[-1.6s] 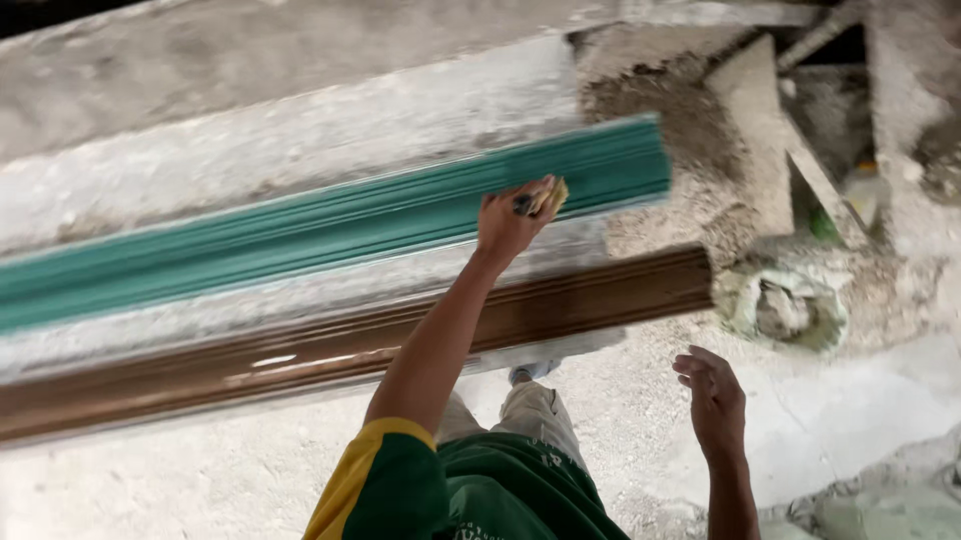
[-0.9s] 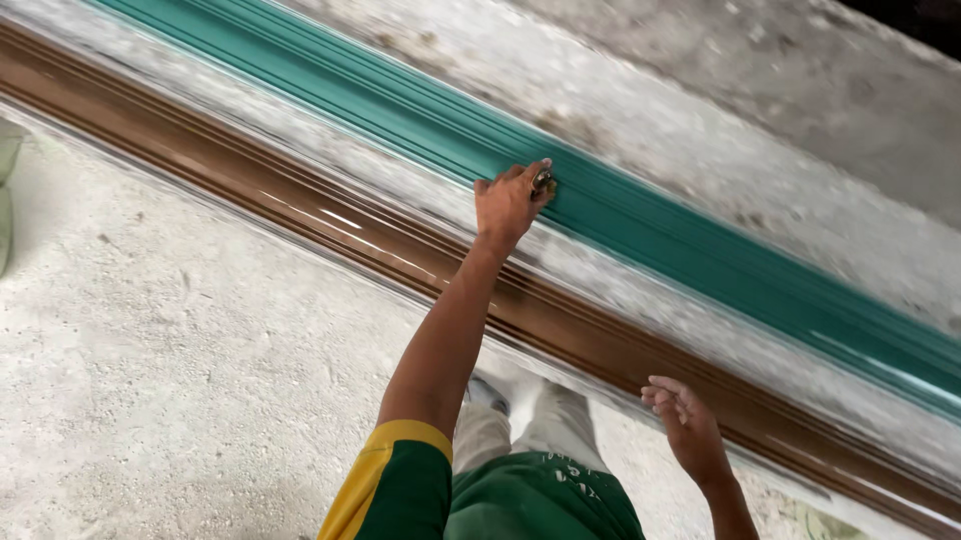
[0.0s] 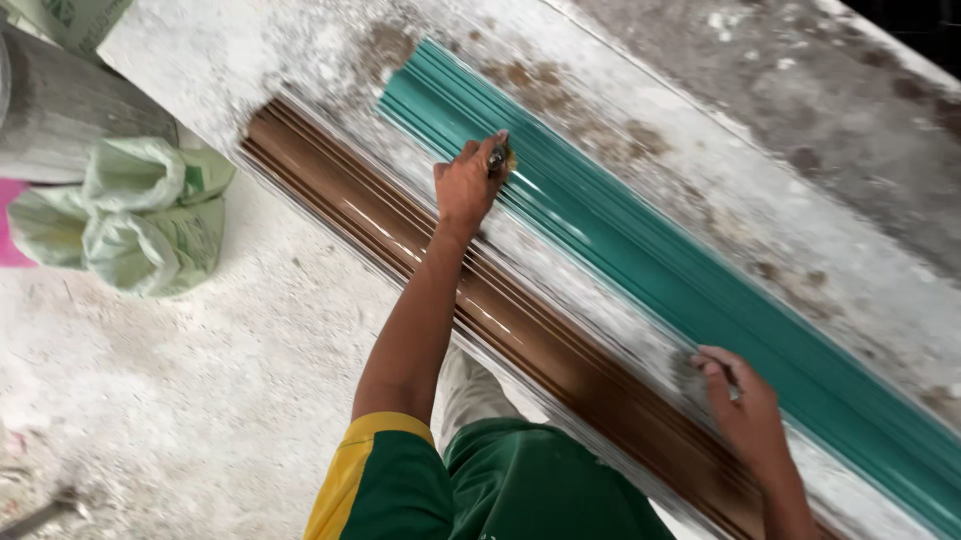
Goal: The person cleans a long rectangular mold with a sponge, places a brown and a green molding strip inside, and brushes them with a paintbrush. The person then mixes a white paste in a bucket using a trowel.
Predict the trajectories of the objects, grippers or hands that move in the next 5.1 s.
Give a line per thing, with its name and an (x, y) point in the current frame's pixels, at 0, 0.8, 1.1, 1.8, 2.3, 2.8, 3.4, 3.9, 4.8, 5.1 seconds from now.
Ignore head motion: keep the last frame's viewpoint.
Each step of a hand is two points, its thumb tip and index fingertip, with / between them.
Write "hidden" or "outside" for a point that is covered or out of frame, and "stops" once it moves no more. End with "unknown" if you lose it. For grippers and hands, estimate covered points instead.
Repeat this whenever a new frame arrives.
paintbrush with yellow bristles: (500, 156) (484, 113) (640, 224) outside outside outside outside outside (807, 328) (702, 247)
left hand: (503, 169)/(500, 134) (486, 128)/(494, 106) (636, 234)/(644, 221) outside outside outside outside outside (815, 338)/(795, 324) (716, 262)/(691, 247)
right hand: (709, 366)/(703, 351) (640, 457)/(645, 450) (609, 523)/(614, 511) outside outside outside outside outside outside/(868, 537) (770, 451)/(774, 434)

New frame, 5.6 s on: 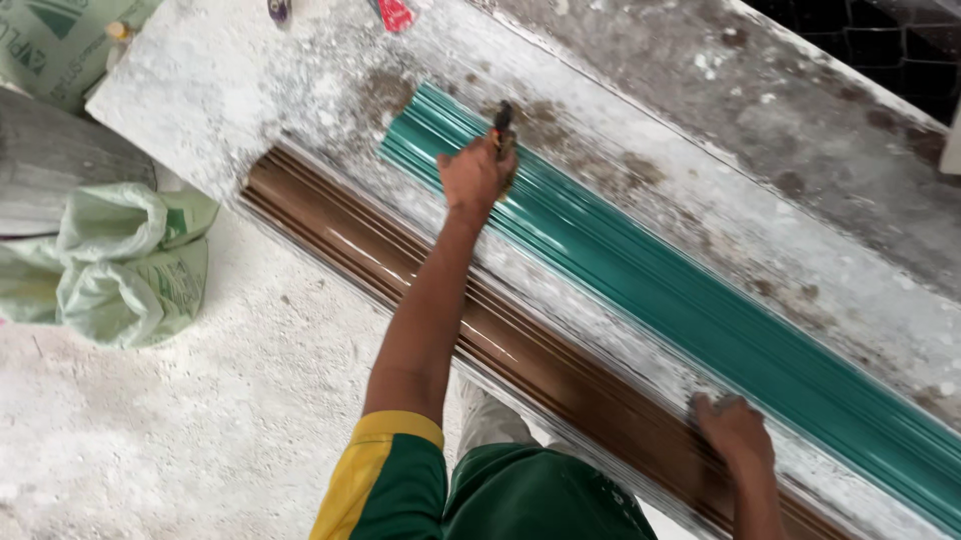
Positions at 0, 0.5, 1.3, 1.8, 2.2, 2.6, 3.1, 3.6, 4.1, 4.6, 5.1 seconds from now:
paintbrush with yellow bristles: (503, 138) (379, 120) (863, 443) outside outside outside outside outside outside (763, 529) (526, 337)
left hand: (513, 148)/(493, 141) (394, 124)/(379, 133) (823, 413)/(829, 396) outside outside outside outside outside outside (752, 494)/(732, 472) (535, 324)/(521, 311)
right hand: (696, 392)/(723, 407) (714, 420)/(744, 418) outside outside outside outside outside outside outside outside (597, 416)/(581, 396)

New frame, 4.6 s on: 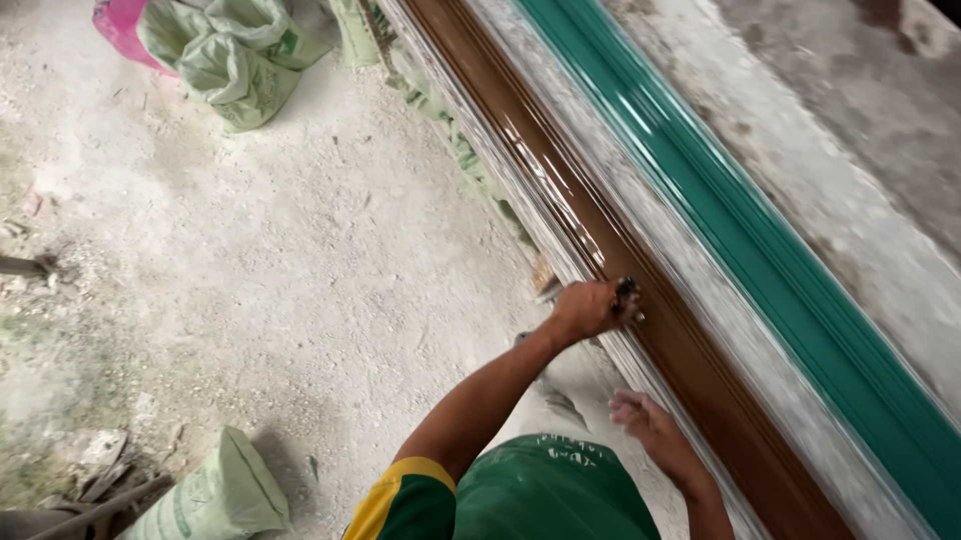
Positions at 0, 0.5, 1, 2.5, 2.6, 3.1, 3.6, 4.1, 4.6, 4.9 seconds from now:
paintbrush with yellow bristles: (626, 299) (503, 91) outside outside outside outside stops
left hand: (635, 309)/(627, 295) (516, 117)/(510, 112) (443, 14)/outside outside outside outside outside outside outside outside
right hand: (627, 416)/(619, 402) (531, 187)/(527, 187) (474, 81)/(479, 87) outside outside/(468, 16) (444, 9)/(453, 22) (449, 37)/(455, 53) outside outside outside

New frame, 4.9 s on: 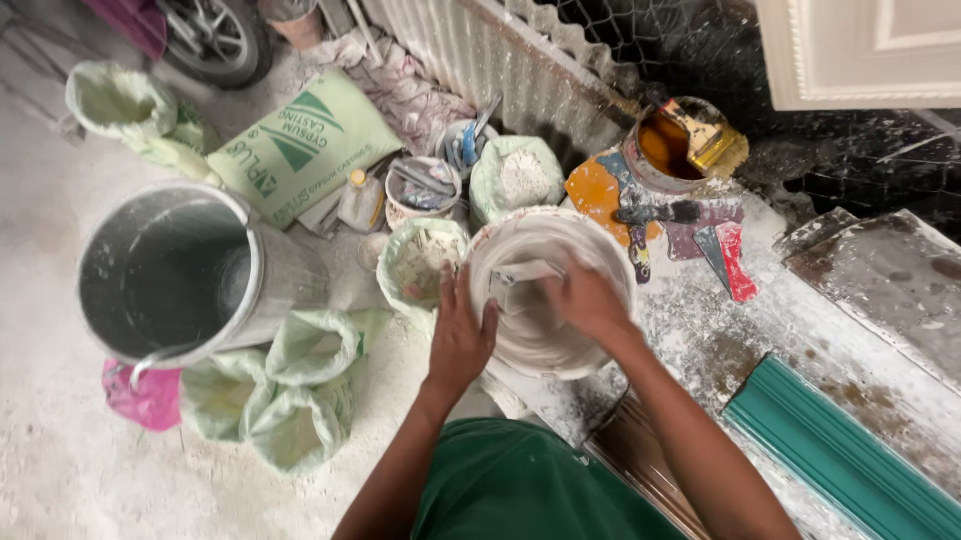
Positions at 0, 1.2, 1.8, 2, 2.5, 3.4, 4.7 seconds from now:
plaster-coated orange bucket: (548, 293) (562, 315) stops
small black plastic scoop: (524, 285) (566, 301) (564, 318) (571, 314) (577, 298) (589, 292) (511, 220)
left hand: (490, 305)/(461, 267) (574, 299)/(555, 256) (562, 280)/(546, 274) (567, 285)/(549, 270) (579, 310)/(554, 270) (573, 302)/(564, 257) (491, 226)/(503, 200)
right hand: (543, 270)/(566, 244) (579, 308)/(604, 306) (587, 304)/(577, 290) (604, 302)/(573, 296) (603, 310)/(616, 285) (563, 322)/(600, 290) (591, 311)/(629, 277)

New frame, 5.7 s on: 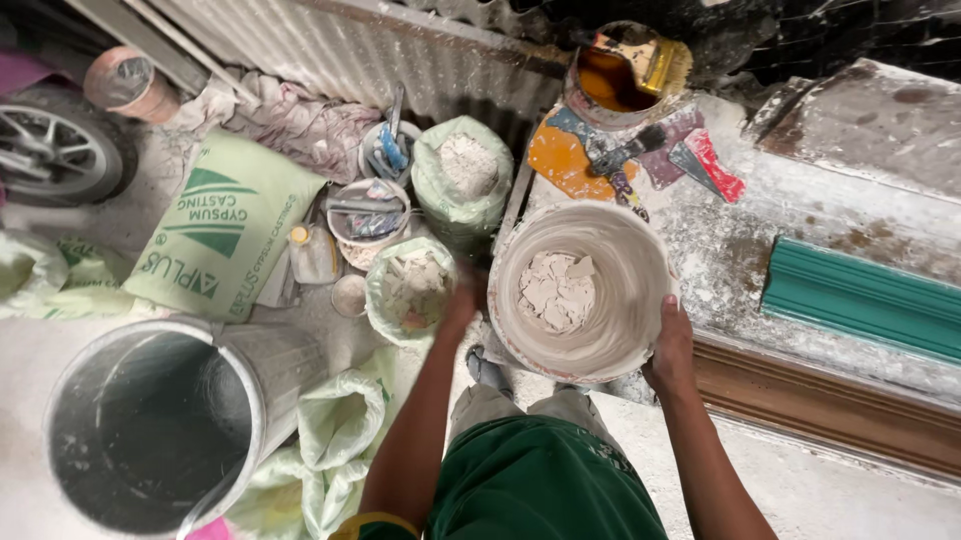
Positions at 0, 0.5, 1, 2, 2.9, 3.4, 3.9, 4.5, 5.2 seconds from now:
plaster-coated orange bucket: (583, 293) (626, 353) (620, 330) (538, 265) (548, 295) (553, 288) (558, 284) (565, 292) (560, 294)
small black plastic scoop: (550, 218) (565, 213) (587, 188) stops
left hand: (470, 263)/(454, 255) (533, 179)/(550, 198) (539, 259)/(551, 243) (457, 271)/(490, 256) (501, 304)/(488, 262) (509, 234)/(492, 207) (499, 248)/(506, 205) (500, 241)/(501, 218) (504, 290)/(522, 245)
right hand: (673, 296)/(651, 286) (718, 365)/(700, 348) (731, 312)/(702, 309) (590, 223)/(543, 234) (584, 215)/(577, 195) (553, 214)/(549, 188) (563, 205)/(568, 181) (571, 232)/(559, 201) (584, 206)/(585, 199)

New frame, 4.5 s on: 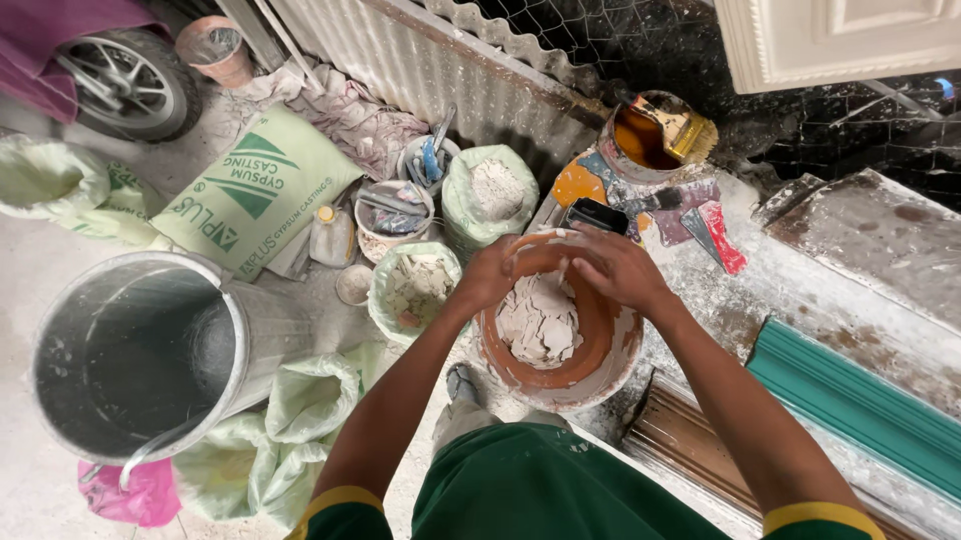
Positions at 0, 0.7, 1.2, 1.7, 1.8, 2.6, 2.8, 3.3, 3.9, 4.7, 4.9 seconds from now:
plaster-coated orange bucket: (560, 320) (555, 320) (559, 318) (557, 318) (555, 318) (545, 316) (529, 302) (516, 292) (517, 295) (529, 315) (532, 324)
purple-handled putty knife: (634, 225) (634, 225) (641, 237) (697, 262) (712, 283) (558, 268) (581, 305) (564, 276) (573, 286) (553, 279) (584, 350)
left hand: (513, 258)/(518, 237) (505, 301)/(532, 264) (501, 293)/(494, 259) (504, 293)/(496, 260) (508, 299)/(502, 263) (558, 301)/(556, 283) (562, 319)/(569, 303) (543, 292)/(543, 292) (545, 304)/(560, 295) (547, 314)/(570, 305) (567, 344)/(569, 348)
right hand: (578, 263)/(574, 233) (595, 244)/(598, 240) (631, 237)/(635, 223) (703, 258)/(702, 259) (737, 280)/(730, 286) (626, 303)/(615, 288) (614, 277)/(593, 269) (594, 249)/(579, 244) (584, 237)/(570, 233) (578, 239)/(560, 244) (576, 249)/(557, 254)

